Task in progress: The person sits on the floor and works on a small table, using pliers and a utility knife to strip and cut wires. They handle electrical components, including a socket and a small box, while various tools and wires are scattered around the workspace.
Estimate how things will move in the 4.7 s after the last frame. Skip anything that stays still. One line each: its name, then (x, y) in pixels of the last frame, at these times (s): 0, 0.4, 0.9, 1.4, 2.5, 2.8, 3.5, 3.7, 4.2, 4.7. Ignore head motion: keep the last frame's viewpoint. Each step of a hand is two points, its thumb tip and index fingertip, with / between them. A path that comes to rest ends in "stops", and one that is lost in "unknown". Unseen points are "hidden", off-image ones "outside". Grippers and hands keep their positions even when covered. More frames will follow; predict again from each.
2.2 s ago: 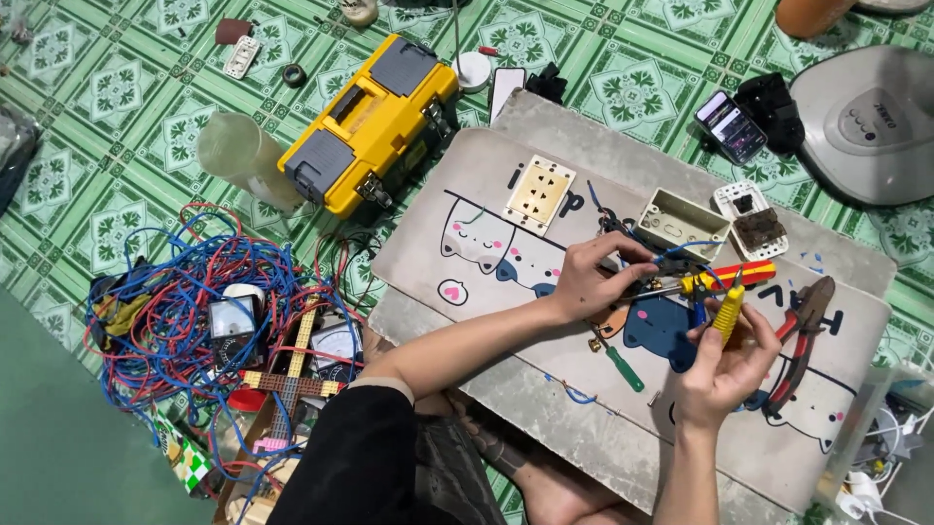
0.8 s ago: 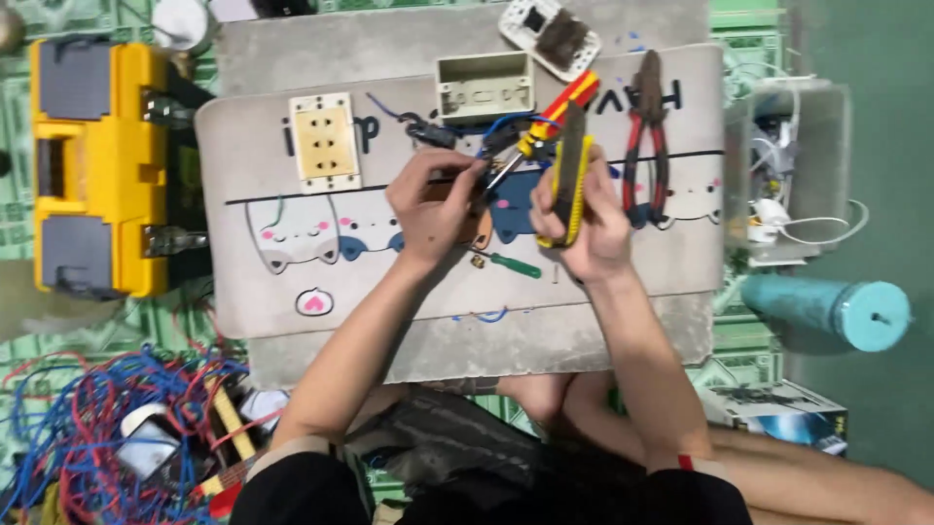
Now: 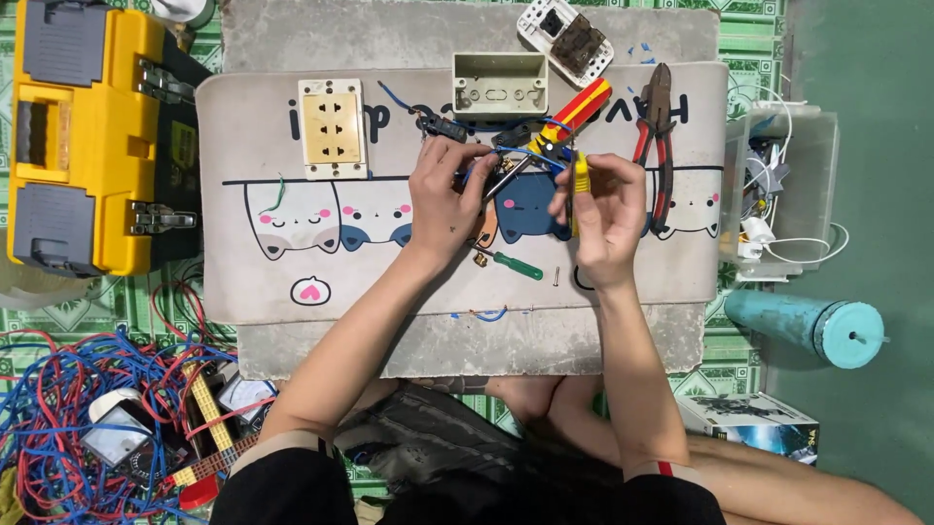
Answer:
yellow utility knife: (581, 187) (553, 199) (537, 202) (539, 205) (531, 209) (536, 208) (548, 222) (550, 223) (588, 225) (571, 221)
short blue wire: (512, 150) (503, 146) (502, 163) (503, 169) (504, 169) (505, 169) (509, 167) (510, 166) (491, 161) (504, 166)
left hand: (494, 152)/(489, 152) (490, 151)/(488, 150) (502, 166)/(488, 158) (505, 166)/(494, 170) (507, 183)/(500, 208) (497, 166)/(491, 184) (504, 173)/(498, 185) (499, 171)/(497, 185) (488, 160)/(479, 173) (500, 168)/(490, 180)
right hand: (582, 191)/(590, 160) (540, 194)/(557, 169) (520, 200)/(532, 153) (526, 205)/(525, 160) (520, 198)/(519, 159) (524, 199)/(516, 161) (547, 200)/(533, 157) (552, 201)/(535, 156) (609, 194)/(531, 164) (572, 210)/(555, 143)

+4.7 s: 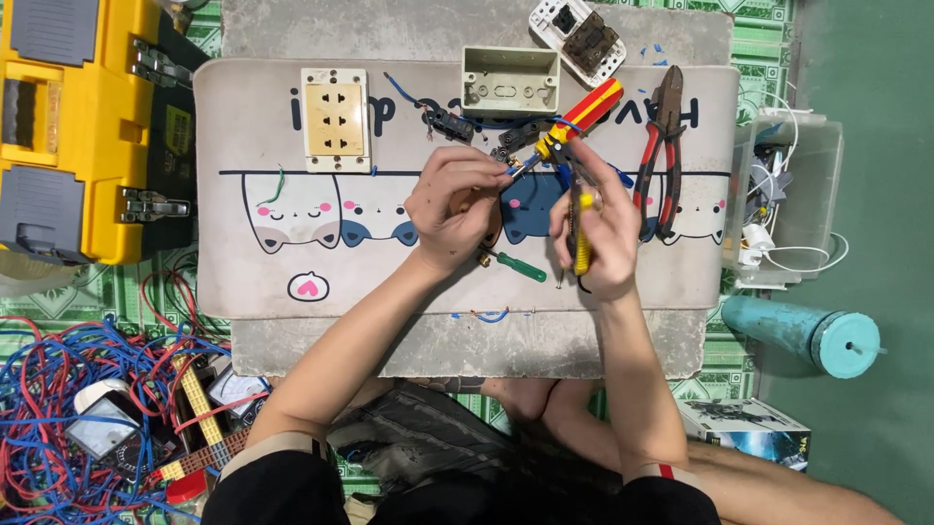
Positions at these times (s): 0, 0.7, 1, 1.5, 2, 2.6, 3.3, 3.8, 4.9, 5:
yellow utility knife: (581, 226) (555, 216) (555, 213) (560, 225) (550, 209) (550, 216) (549, 215) (549, 211) (536, 202) (537, 201)
short blue wire: (515, 168) (519, 168) (520, 167) (522, 163) (523, 158) (511, 140) stops
left hand: (511, 169)/(500, 182) (517, 175)/(508, 184) (516, 176)/(507, 197) (515, 172)/(509, 184) (506, 166)/(513, 167) (496, 168)/(511, 171) (491, 165)/(515, 168) (495, 163)/(514, 169) (495, 171)/(509, 171) (494, 169)/(505, 172)
right hand: (582, 215)/(568, 146) (545, 213)/(539, 164) (548, 208)/(537, 164) (561, 204)/(544, 159) (544, 209)/(532, 163) (542, 217)/(530, 170) (541, 212)/(527, 163) (538, 210)/(529, 165) stops

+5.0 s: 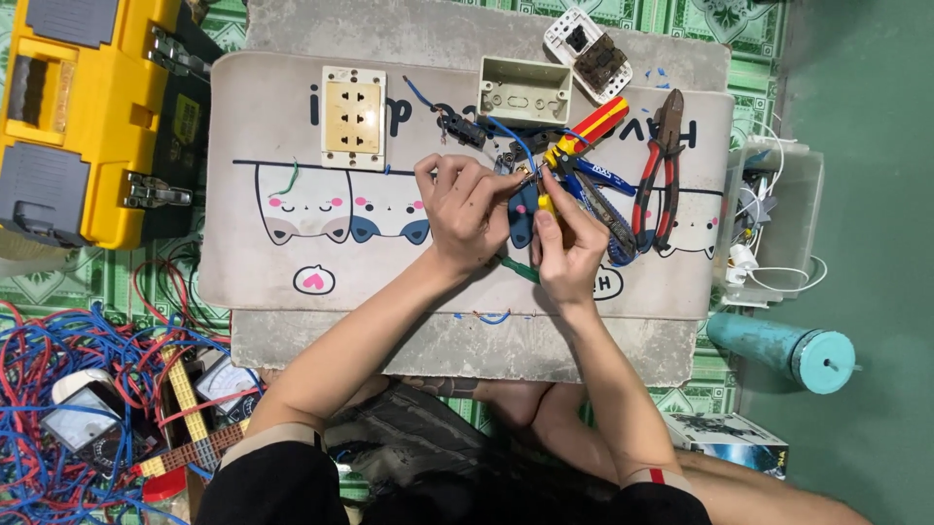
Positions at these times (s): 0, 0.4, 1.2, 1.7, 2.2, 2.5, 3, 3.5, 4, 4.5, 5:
yellow utility knife: (546, 207) (548, 207) (552, 203) (554, 199) (555, 223) (551, 223) (547, 220) (553, 214) (551, 217) (566, 216) (550, 217)
short blue wire: (524, 147) (524, 152) (519, 158) (521, 156) (530, 149) (528, 155) (526, 140) (531, 151) (518, 181) (525, 145) (531, 142)
left hand: (507, 174)/(517, 178) (506, 178)/(517, 184) (506, 185)/(522, 187) (509, 184)/(522, 188) (527, 173)/(536, 157) (524, 168)/(529, 144) (521, 167)/(525, 141) (496, 145)/(509, 121) (515, 162)/(520, 156) (513, 159)/(516, 157) (517, 165)/(525, 167)
right hand: (543, 213)/(541, 175) (546, 215)/(547, 175) (554, 207)/(553, 169) (557, 204)/(556, 166) (551, 207)/(548, 166) (548, 209)/(542, 167) (543, 211)/(539, 162) (550, 214)/(543, 170) (547, 217)/(536, 178) (549, 211)/(579, 178) (533, 208)/(541, 188)

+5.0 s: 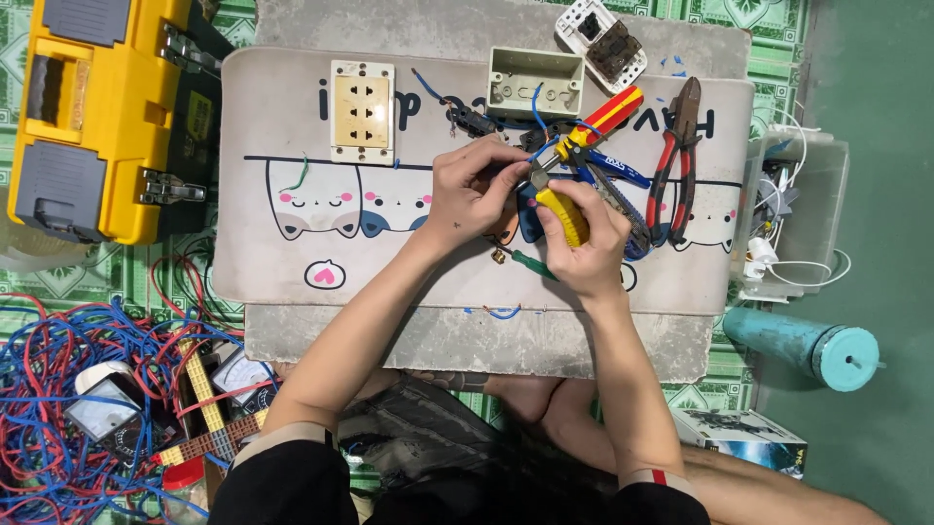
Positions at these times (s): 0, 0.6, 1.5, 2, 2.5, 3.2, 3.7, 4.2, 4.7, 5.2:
yellow utility knife: (560, 211) (562, 211) (570, 205) (596, 196) (574, 205) (560, 208) (558, 208) (604, 191) (571, 210) (562, 210)
right hand: (543, 202)/(551, 181) (546, 201)/(552, 182) (555, 192)/(563, 175) (588, 187)/(599, 169) (557, 194)/(568, 175) (544, 199)/(553, 182) (542, 195)/(552, 178) (598, 176)/(608, 160) (555, 198)/(569, 178) (540, 205)/(578, 162)

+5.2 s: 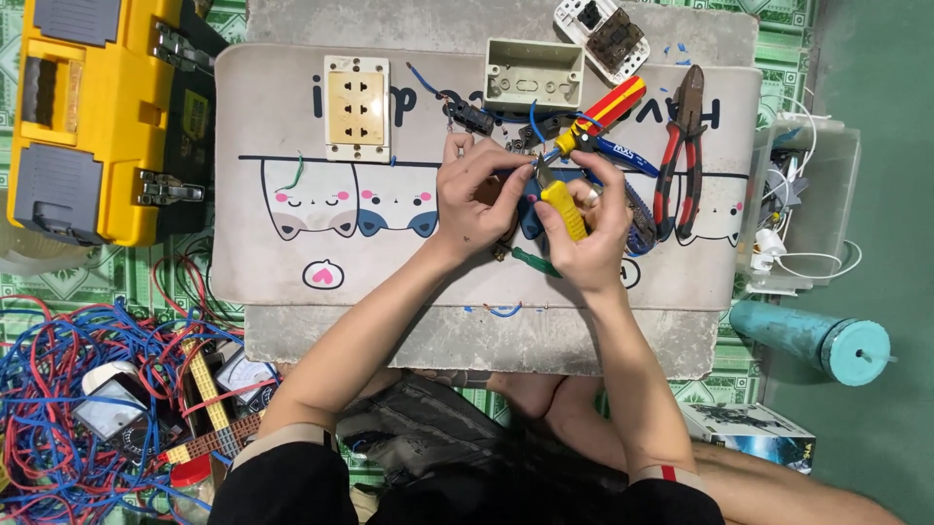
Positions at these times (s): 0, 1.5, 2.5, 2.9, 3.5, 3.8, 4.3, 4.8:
yellow utility knife: (562, 206) (560, 203) (611, 204) (607, 206) (595, 207) (604, 207) (608, 201) (602, 199)
short blue wire: (540, 139) (534, 139) (548, 147) (547, 153) (547, 162) stops
left hand: (530, 162)/(539, 158) (531, 162)/(539, 159) (546, 178)/(553, 178) (552, 190)/(554, 190) stops
right hand: (539, 201)/(578, 156) (541, 192)/(560, 173) (559, 188)/(582, 158) (562, 184)/(575, 185) (569, 182)/(575, 187) (575, 174)/(579, 181) (579, 171)/(581, 176) (580, 168)/(582, 174)

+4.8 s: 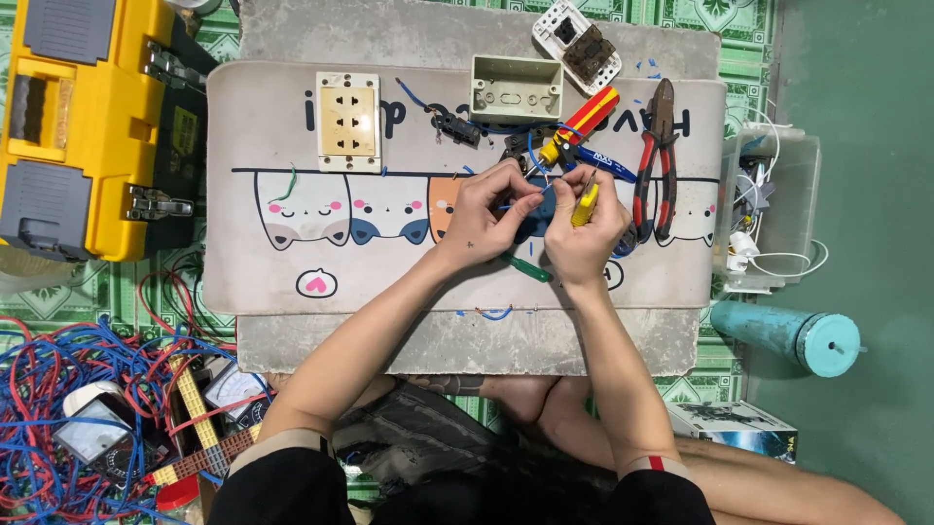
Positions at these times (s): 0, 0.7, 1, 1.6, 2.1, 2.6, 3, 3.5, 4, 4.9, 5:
yellow utility knife: (585, 203) (588, 199) (569, 196) (547, 202) (552, 206) (554, 210) (553, 209) (555, 212) (569, 178) (563, 211) (566, 211)
short blue wire: (537, 166) (537, 164) (514, 146) (520, 147) (524, 150) (520, 148) (519, 148) (520, 149) (530, 148) (505, 136) (501, 137)
left hand: (540, 192)/(539, 196) (539, 190)/(538, 194) (521, 166)/(525, 167) (523, 169)/(527, 170) (525, 172)/(529, 172) (524, 169)/(529, 169) (524, 168)/(528, 168) (525, 169)/(528, 169) (530, 177)/(533, 180) (519, 165)/(518, 154) (519, 166)/(516, 154)
right hand: (563, 174)/(566, 180) (561, 175)/(567, 179) (546, 197)/(568, 152) (542, 207)/(547, 152) (541, 204)/(537, 158) (539, 205)/(538, 162) (539, 204)/(536, 163) (541, 203)/(534, 172) (571, 182)/(564, 153) (570, 185)/(574, 139) (575, 186)/(570, 143)

